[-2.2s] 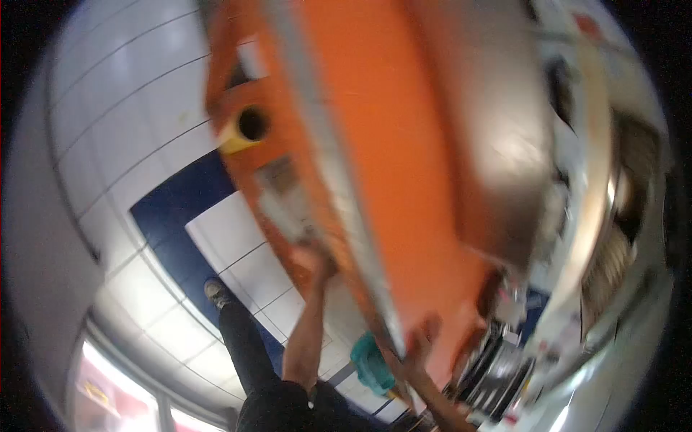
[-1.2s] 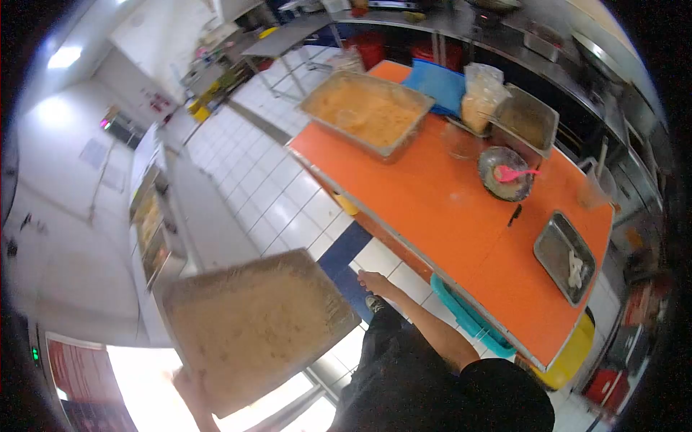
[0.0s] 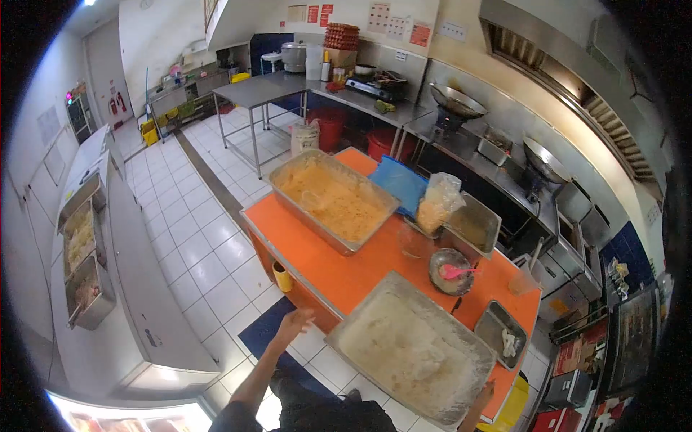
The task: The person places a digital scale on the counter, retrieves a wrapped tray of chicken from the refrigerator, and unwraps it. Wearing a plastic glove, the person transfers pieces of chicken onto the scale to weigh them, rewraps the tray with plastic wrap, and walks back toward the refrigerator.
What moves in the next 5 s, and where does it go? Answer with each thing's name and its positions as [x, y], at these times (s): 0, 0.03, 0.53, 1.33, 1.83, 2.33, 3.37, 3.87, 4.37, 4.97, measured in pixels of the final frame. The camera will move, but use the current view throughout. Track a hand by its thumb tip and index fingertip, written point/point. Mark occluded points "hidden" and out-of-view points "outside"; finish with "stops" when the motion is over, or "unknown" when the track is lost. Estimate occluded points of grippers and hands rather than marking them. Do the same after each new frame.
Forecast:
digital scale with orange keypad: hidden hidden hidden [343, 151] [343, 151] [343, 151] [346, 159] [348, 156] [339, 127] [331, 115]
left hand: [305, 311]/[310, 312] [295, 316]/[300, 316] [196, 276]/[200, 281] [186, 233]/[185, 236] [262, 120]/[262, 122] [308, 120]/[309, 121] [334, 157]/[332, 157] [336, 157]/[336, 158] [322, 131]/[324, 134] [330, 113]/[332, 118]
right hand: [491, 380]/[492, 379] [489, 379]/[492, 380] [284, 247]/[287, 249] [237, 131]/[239, 134] [295, 162]/[295, 166] [339, 125]/[339, 128] [359, 156]/[358, 161] [358, 149]/[358, 153] [352, 119]/[350, 121] [337, 113]/[338, 127]

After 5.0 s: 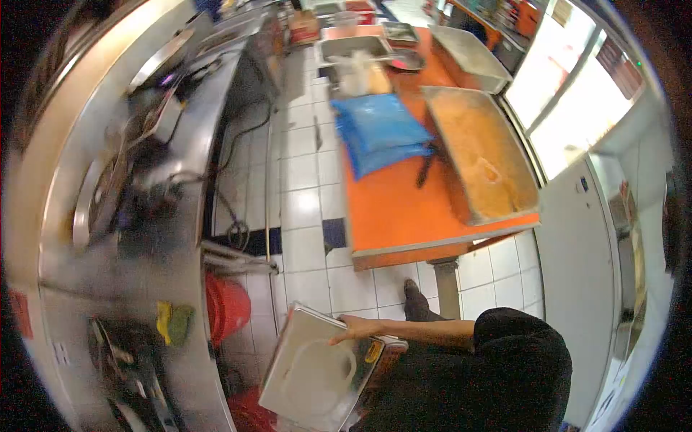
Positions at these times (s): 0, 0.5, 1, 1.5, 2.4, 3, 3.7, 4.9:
digital scale with orange keypad: [322, 367] [470, 228] [584, 245] [598, 214] [529, 143] [515, 157] [517, 153] [483, 128]
large steel pan of orange breadcrumbs: [480, 153] [480, 153] [480, 153] [480, 153] [480, 153] [480, 153] [474, 150] [526, 187]
left hand: [307, 384]/[303, 375] [408, 253]/[406, 243] [559, 205]/[556, 212] [567, 197]/[562, 200] [535, 175]/[526, 170] [534, 193]/[524, 189] [511, 224]/[512, 234] [576, 219]/[579, 229]
right hand: [332, 341]/[337, 324] [540, 206]/[522, 196] [610, 267]/[596, 269] [624, 208]/[614, 212] [523, 109]/[517, 118] [510, 118]/[505, 127] [511, 116]/[502, 123] [477, 90]/[472, 94]

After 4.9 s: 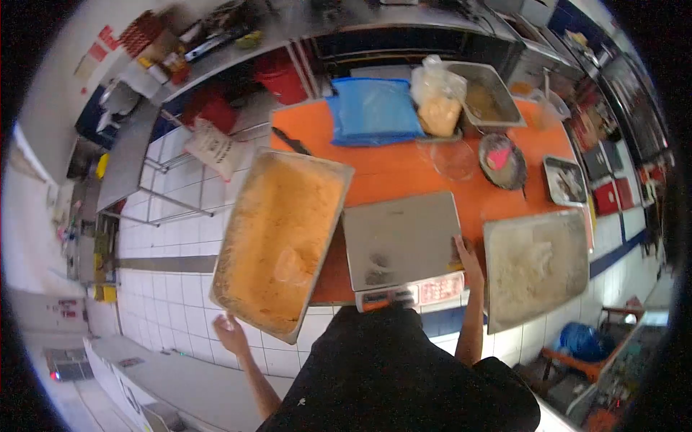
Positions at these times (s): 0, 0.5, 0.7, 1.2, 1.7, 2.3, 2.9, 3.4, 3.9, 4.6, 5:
large steel pan of orange breadcrumbs: [281, 244] [282, 237] [280, 238] [272, 231] [272, 231] [272, 231] [272, 231] [272, 231] [272, 231] hidden hidden
steel batter bowl with pink spoon: [502, 162] [502, 162] [502, 162] [502, 162] [502, 162] [505, 166] [469, 200] [413, 233] [413, 233] hidden hidden
left hand: [230, 312]/[222, 315] [234, 232]/[226, 241] [230, 242]/[224, 252] [301, 287]/[293, 275] [497, 234]/[495, 232] [497, 173]/[493, 182] [452, 230]/[451, 238] [400, 292]/[401, 298] [405, 338]/[403, 339] [483, 336]/[480, 335] [540, 385]/[536, 385]
right hand: [459, 241]/[461, 244] [434, 297]/[415, 289] [430, 296]/[412, 290] [455, 299]/[446, 296] [453, 290]/[452, 291] [450, 288]/[450, 286] [447, 293]/[447, 278] [454, 290]/[452, 290] [460, 306]/[451, 300] outside outside

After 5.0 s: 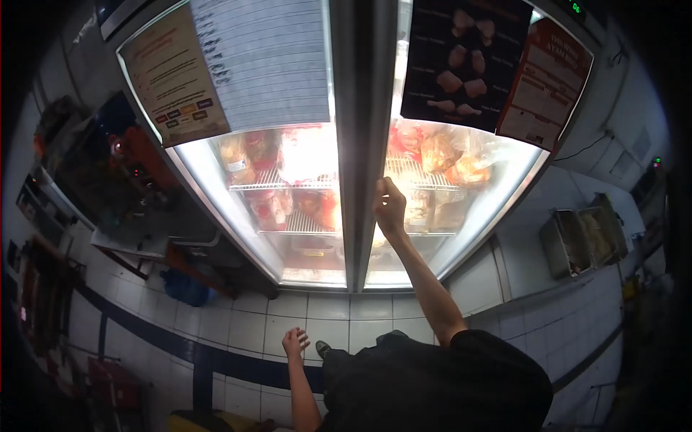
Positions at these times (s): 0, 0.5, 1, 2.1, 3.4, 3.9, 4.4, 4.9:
glass refrigerator door with chicken poster: [470, 151] [566, 218] [611, 160] stops
round steel bowl: hidden hidden [474, 45] [437, 29] [375, 44] stops
deep steel tray with a few chicken pieces: hidden hidden hidden [468, 58] [464, 41] [465, 48] [467, 47] [490, 42]
sheet of clear plastic wrap: hidden hidden hidden hidden [469, 51] [474, 59] [482, 57] [493, 48]
left hand: [294, 327]/[299, 326] [322, 295]/[326, 297] [469, 170]/[469, 169] [441, 22]/[429, 23] [427, 51]/[414, 52] [428, 58]/[430, 61] [436, 52]/[435, 57] [449, 30]/[448, 34]
right hand: [380, 181]/[379, 187] [457, 318]/[457, 311] [465, 352]/[462, 356] [492, 61]/[497, 68] [494, 40]/[491, 49] [495, 42]/[494, 49] [503, 39]/[498, 40] [532, 46]/[526, 46]

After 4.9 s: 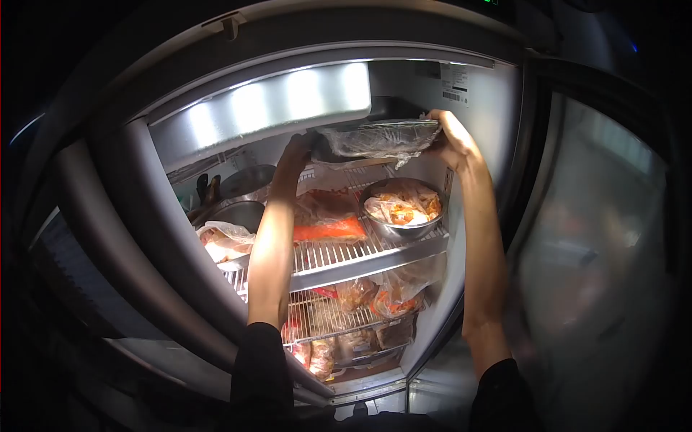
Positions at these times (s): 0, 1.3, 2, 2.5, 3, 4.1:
right hand: [433, 112]/[424, 116] outside unknown

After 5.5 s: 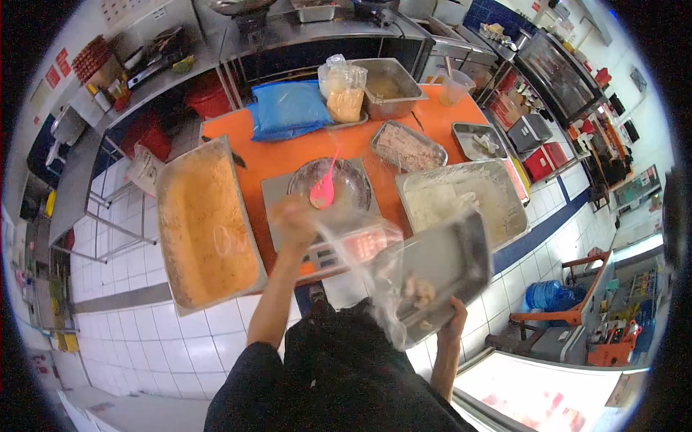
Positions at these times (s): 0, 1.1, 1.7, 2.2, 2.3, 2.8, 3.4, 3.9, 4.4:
deep steel tray with a few chicken pieces: [432, 279] [439, 289] [446, 173] [406, 137] [411, 136] [418, 134] stops
sheet of clear plastic wrap: [362, 270] [342, 84] [229, 74] [239, 133] [248, 148] [263, 160] stops
clear plastic glove: [460, 205] [460, 205] [460, 205] [460, 205] [460, 205] [460, 205] [445, 207] [447, 218] [446, 225]
left hand: [311, 198]/[306, 212] [205, 25]/[196, 11] outside [276, 112]/[276, 108] [276, 112]/[272, 110] [343, 112]/[340, 110] [461, 183]/[457, 183] [455, 206]/[450, 204] [443, 222]/[443, 213]
right hand: [455, 294]/[448, 294] [474, 267]/[472, 257] [482, 171]/[474, 173] [423, 139]/[420, 141] [426, 140]/[423, 141] [487, 175]/[488, 182] [465, 201]/[460, 198] [464, 220]/[467, 217] [454, 237]/[450, 218]

